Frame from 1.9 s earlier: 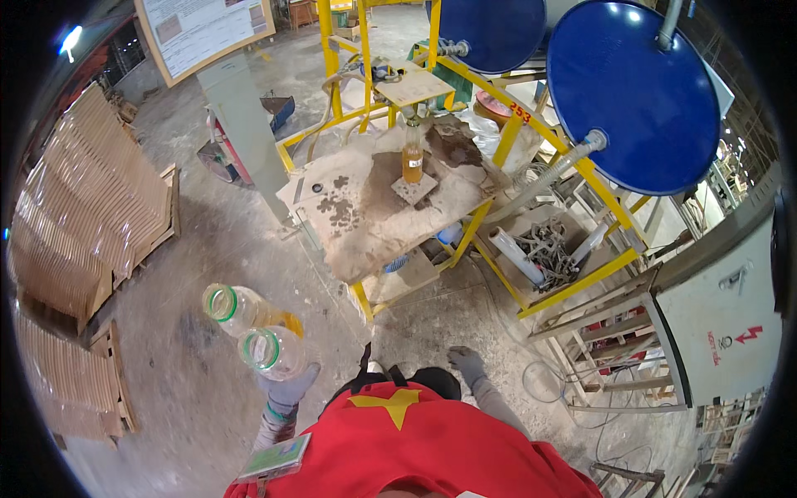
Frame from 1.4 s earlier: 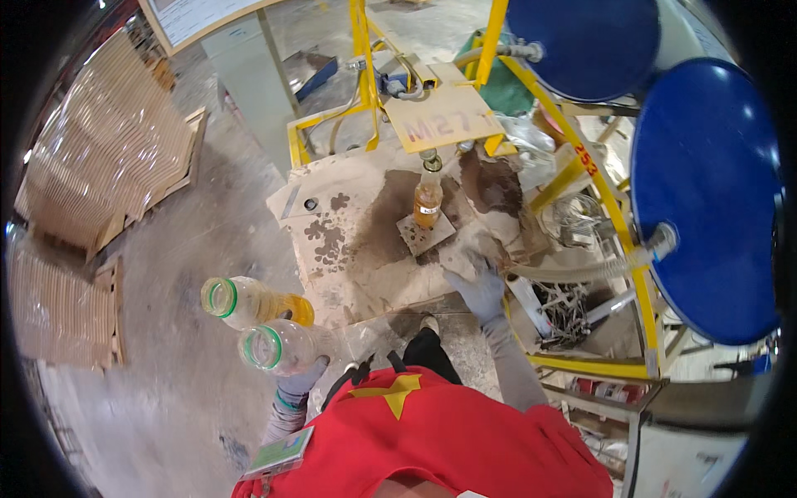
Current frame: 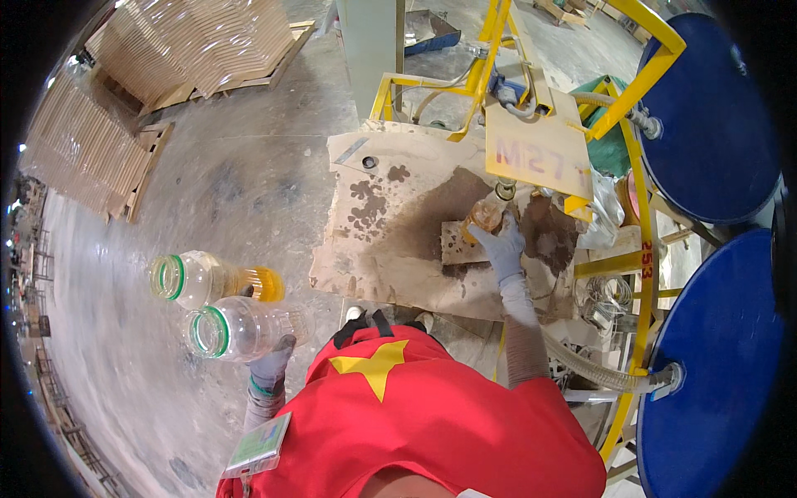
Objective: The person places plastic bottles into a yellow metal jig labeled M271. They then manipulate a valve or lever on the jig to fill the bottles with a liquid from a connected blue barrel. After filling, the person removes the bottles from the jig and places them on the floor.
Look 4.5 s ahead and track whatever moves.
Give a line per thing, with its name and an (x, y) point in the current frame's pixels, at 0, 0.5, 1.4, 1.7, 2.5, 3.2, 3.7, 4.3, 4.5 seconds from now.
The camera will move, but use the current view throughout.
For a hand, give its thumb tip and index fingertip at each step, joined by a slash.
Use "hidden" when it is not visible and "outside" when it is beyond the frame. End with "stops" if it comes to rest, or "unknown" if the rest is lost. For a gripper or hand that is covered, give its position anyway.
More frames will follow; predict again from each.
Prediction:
narrow-necked glass bottle of amber liquid: (487, 214) (444, 234) (401, 166) stops
green-ringed plastic bottle of amber liquid: hidden (216, 277) (210, 274) (310, 215) (488, 242) (483, 210) (483, 211) (485, 219) (485, 219)
clear green-ringed plastic bottle: hidden (248, 323) (234, 325) (279, 250) (345, 241) (249, 275) (262, 266) (441, 277) (507, 295)
right hand: (468, 228)/(492, 207) (429, 250)/(454, 231) (393, 196)/(430, 165) (397, 240)/(425, 196) (462, 250)/(513, 228) (461, 219)/(511, 192) (460, 219)/(510, 194) (448, 324)/(485, 265) (475, 327)/(494, 286)

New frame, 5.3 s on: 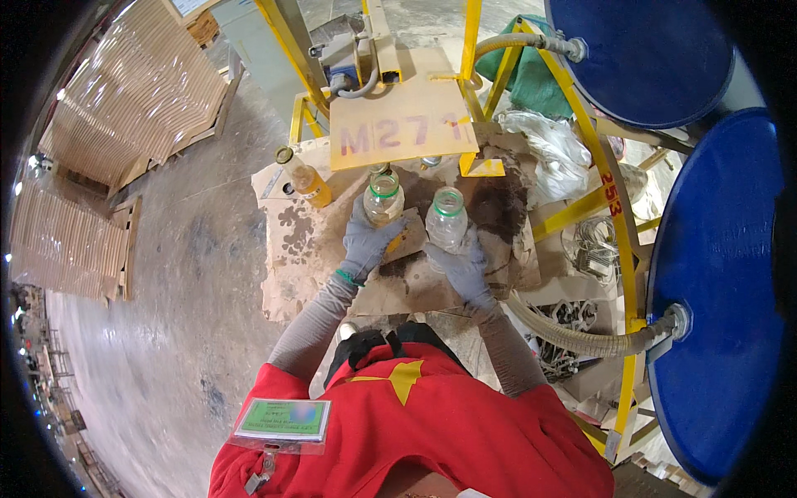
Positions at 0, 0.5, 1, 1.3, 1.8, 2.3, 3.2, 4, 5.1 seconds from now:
green-ringed plastic bottle of amber liquid: (384, 207) (351, 243) (310, 279) (313, 280) (314, 278) (318, 274) (359, 218) (381, 191) (390, 190)
clear green-ringed plastic bottle: (446, 222) (422, 198) (417, 195) (415, 197) (413, 196) (415, 194) (411, 202) stops
yellow U-shaped metal lever handle: (472, 31) (472, 31) (472, 31) (472, 31) (472, 31) (472, 31) (472, 31) (472, 31) (407, 92)
left hand: (406, 219)/(377, 193) (374, 258)/(350, 225) (339, 293)/(310, 263) (343, 293)/(315, 263) (343, 292)/(315, 258) (345, 288)/(318, 256) (373, 244)/(345, 209) (402, 215)/(371, 183) (411, 209)/(384, 180)
right hand: (428, 248)/(448, 220) (404, 218)/(423, 192) (405, 211)/(422, 186) (402, 213)/(421, 186) (399, 211)/(419, 182) (402, 211)/(425, 182) (429, 230)/(457, 198) (562, 84)/(593, 43) (451, 108)/(510, 47)

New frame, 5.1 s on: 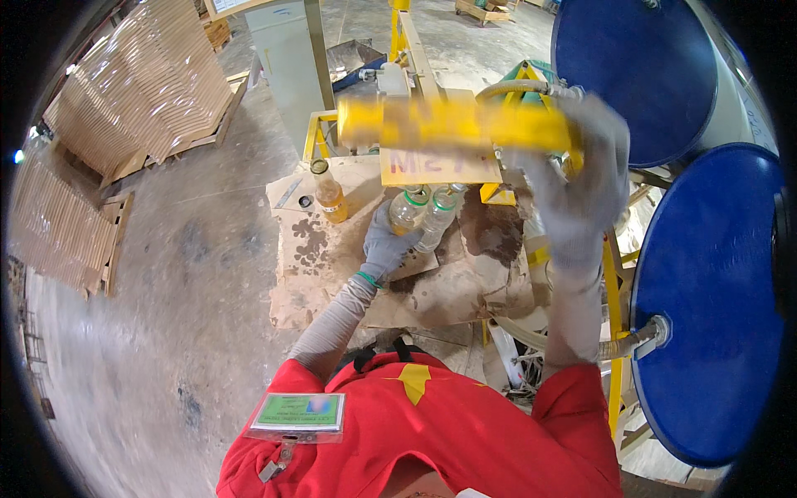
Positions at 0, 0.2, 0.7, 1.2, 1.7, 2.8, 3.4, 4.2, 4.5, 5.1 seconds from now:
yellow U-shaped metal lever handle: (455, 124) (456, 286) (438, 313) stops
right hand: (509, 144)/(555, 108) (485, 306)/(519, 273) (456, 304)/(470, 297) (459, 298)/(470, 296) (461, 298)/(468, 293) (488, 249)/(499, 223) (417, 253)/(436, 220) (517, 250)/(479, 251) (452, 250)/(464, 229) (418, 247)/(432, 216)

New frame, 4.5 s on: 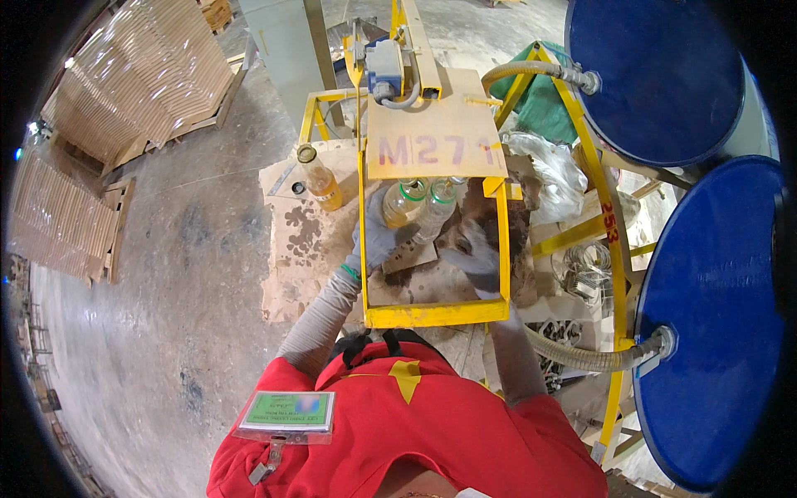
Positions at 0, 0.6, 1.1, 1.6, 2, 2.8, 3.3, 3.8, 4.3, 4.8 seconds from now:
green-ringed plastic bottle of amber liquid: (403, 203) (399, 205) (395, 207) (394, 207) (395, 205) (388, 204) stops
yellow U-shaped metal lever handle: (436, 314) (436, 314) (436, 314) (436, 314) (436, 314) (416, 317) stops
left hand: (415, 228)/(388, 188) (410, 230)/(391, 189) (406, 231)/(386, 189) (405, 232)/(381, 188) stops
right hand: (451, 244)/(464, 221) (416, 239)/(432, 206) (416, 238)/(428, 209) (409, 239)/(423, 208) (411, 242)/(427, 210) (481, 269)/(468, 264) (478, 272)/(466, 268) (478, 254)/(473, 245) (414, 239)/(428, 210) (412, 238)/(418, 213)

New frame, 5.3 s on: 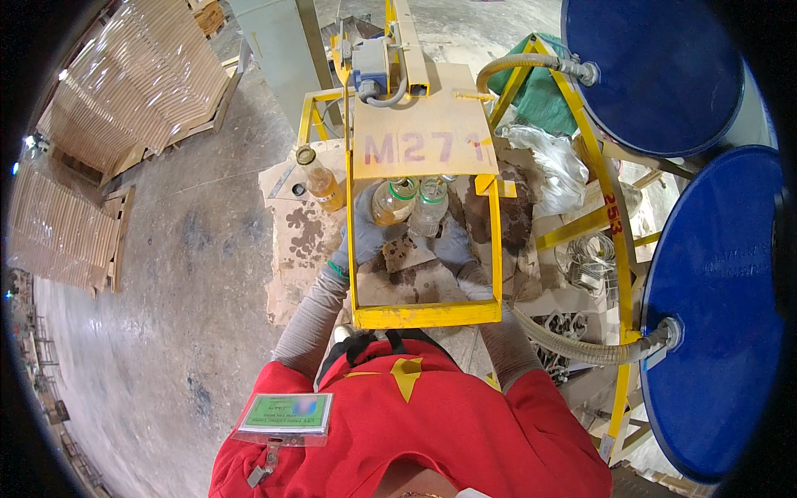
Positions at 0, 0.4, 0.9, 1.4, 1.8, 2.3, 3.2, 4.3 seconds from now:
right hand: (417, 233)/(426, 210) (468, 239)/(476, 220) (493, 270)/(493, 244) (491, 271)/(488, 249) stops

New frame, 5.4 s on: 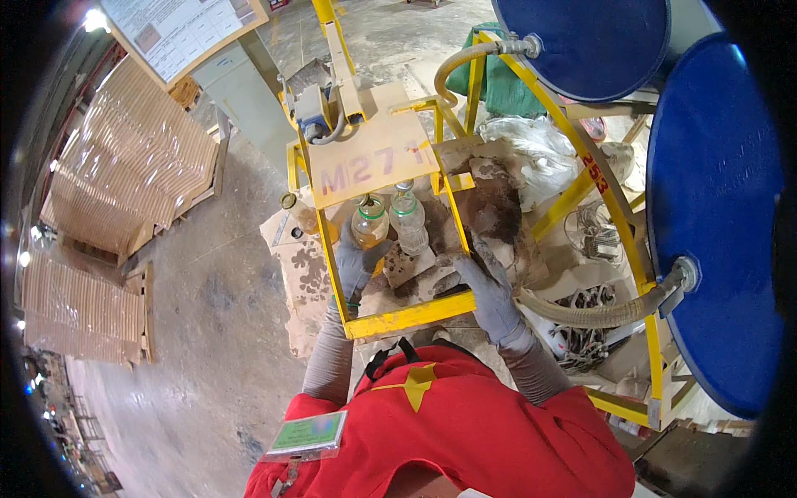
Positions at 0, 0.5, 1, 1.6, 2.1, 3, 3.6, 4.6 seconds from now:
right hand: (458, 273)/(463, 244) (462, 267)/(454, 248) (464, 275)/(453, 257) (460, 269)/(461, 246) (460, 268)/(463, 239) (461, 276)/(455, 256) (467, 270)/(463, 248) (470, 273)/(462, 250)

